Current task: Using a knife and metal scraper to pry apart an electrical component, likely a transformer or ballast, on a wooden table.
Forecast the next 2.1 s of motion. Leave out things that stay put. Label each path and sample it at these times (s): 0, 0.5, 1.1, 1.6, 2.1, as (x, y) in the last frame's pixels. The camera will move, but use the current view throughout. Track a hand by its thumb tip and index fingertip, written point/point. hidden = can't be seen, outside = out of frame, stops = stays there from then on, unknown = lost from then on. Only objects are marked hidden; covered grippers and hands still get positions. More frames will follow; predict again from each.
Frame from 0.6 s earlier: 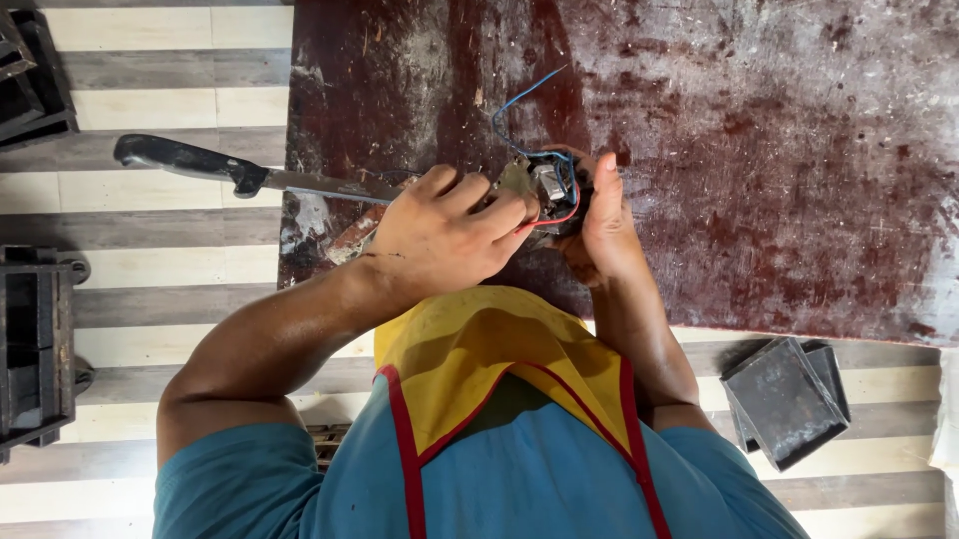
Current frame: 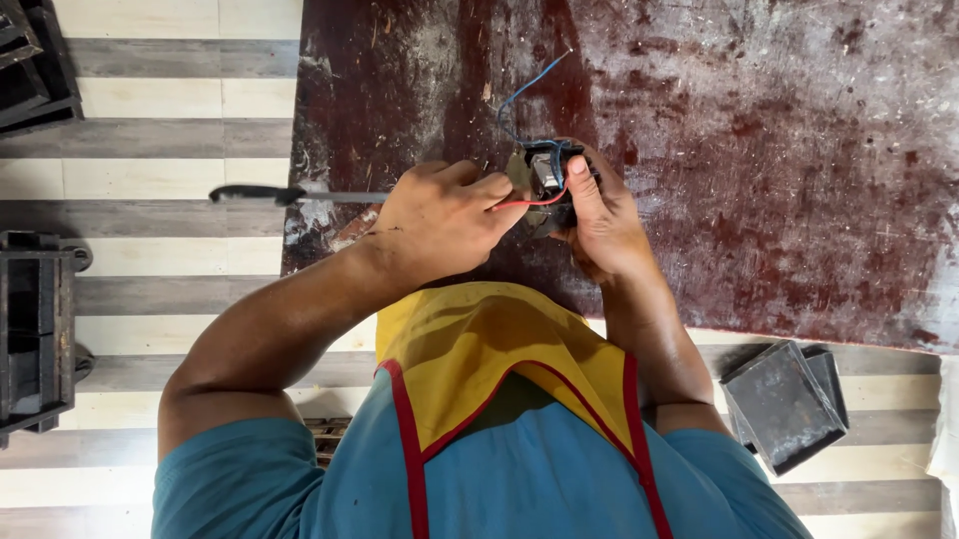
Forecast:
long knife with black handle: (352, 198) (497, 208) (351, 249) (318, 222) (290, 141)
left hand: (505, 210)/(506, 202) (501, 218)/(508, 207) (518, 228)/(524, 173) (501, 202)/(513, 174) (510, 195)/(536, 158)
right hand: (580, 160)/(552, 149) (567, 157)/(551, 138) (616, 142)/(557, 145) (605, 148)/(547, 159) (582, 152)/(540, 170)

